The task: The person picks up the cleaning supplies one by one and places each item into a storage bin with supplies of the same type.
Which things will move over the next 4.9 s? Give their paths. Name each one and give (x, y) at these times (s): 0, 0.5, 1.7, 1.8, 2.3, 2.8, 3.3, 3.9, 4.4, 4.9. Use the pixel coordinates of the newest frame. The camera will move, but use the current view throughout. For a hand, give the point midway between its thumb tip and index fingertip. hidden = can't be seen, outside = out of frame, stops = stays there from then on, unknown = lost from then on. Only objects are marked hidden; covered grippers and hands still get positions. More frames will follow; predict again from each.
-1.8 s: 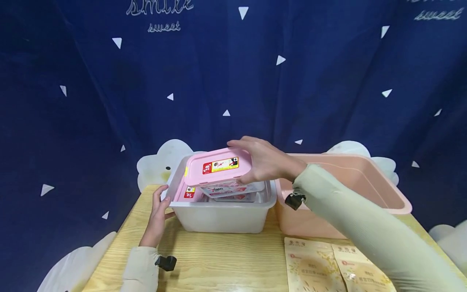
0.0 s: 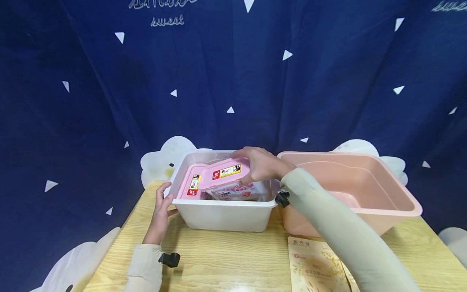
clear box with pink lid: (227, 175) (227, 185) (229, 189) (230, 190) (231, 192) (230, 193) (234, 196) (235, 197) (250, 204) (250, 204)
right hand: (237, 170) (238, 179) (242, 184) (242, 185) (243, 187) (244, 191) (251, 194) (246, 197) (248, 182) (311, 217)

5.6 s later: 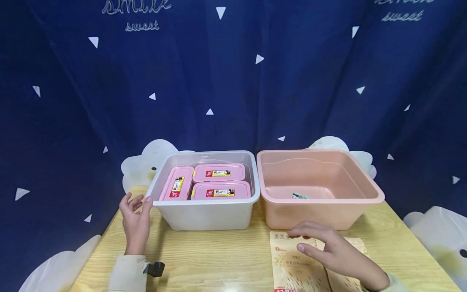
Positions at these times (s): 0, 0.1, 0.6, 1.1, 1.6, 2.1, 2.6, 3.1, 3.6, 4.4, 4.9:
left hand: (142, 195) (140, 198) (177, 192) (228, 183) (256, 191) (276, 186) (308, 209) (326, 224) (337, 229) (341, 239) (333, 239)
right hand: (295, 240) (294, 242) (293, 240) (306, 232) (315, 222) (339, 199) (376, 186) (382, 186) (379, 189) (374, 189) (374, 188)

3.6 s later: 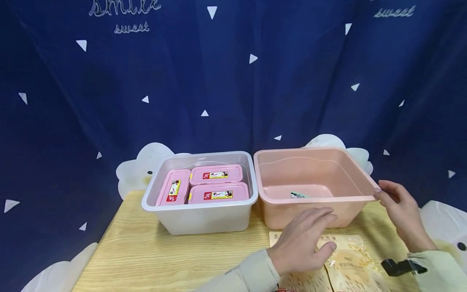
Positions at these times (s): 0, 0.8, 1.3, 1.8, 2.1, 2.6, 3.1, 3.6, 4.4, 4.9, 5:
yellow pouch with wheat print: (303, 277) (303, 277) (303, 277) (303, 277) (303, 277) (298, 266) (299, 267) (296, 266) (291, 268) (294, 273) (294, 273)
left hand: (336, 228) (341, 238) (333, 238) (294, 241) (274, 238) (276, 241) (277, 243) (273, 240) (277, 235) (285, 245) (284, 246)

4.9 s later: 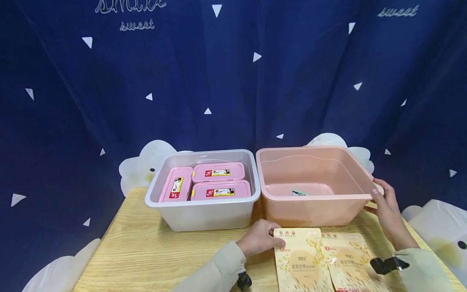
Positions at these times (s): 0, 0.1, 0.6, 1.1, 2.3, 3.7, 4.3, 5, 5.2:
yellow pouch with wheat print: (301, 263) (301, 263) (302, 258) (300, 243) (299, 220) (297, 160) (298, 170) (305, 173) (304, 177)
left hand: (287, 242) (286, 243) (284, 237) (288, 229) (288, 203) (289, 141) (299, 147) (306, 152) (304, 157)

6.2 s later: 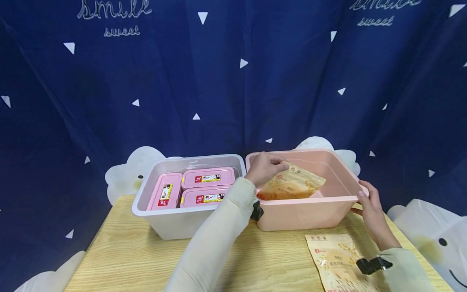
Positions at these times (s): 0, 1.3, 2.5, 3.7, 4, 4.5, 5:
yellow pouch with wheat print: (290, 184) (270, 198) stops
left hand: (290, 167) (291, 165) (307, 236) (315, 239) (312, 240) (311, 234) (316, 233)

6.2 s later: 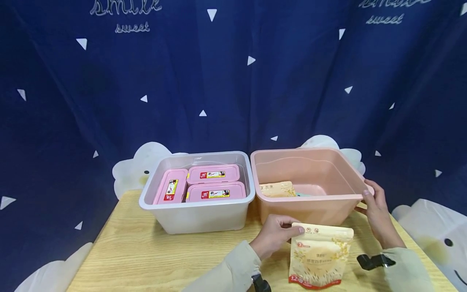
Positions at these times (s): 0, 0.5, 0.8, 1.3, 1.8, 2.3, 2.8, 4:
yellow pouch with wheat print: (320, 255) (312, 250) (308, 242) (305, 233) (297, 216) (300, 196) (303, 176) (316, 160)
left hand: (306, 229) (302, 227) (301, 222) (297, 212) (292, 193) (294, 173) (295, 149) (309, 140)

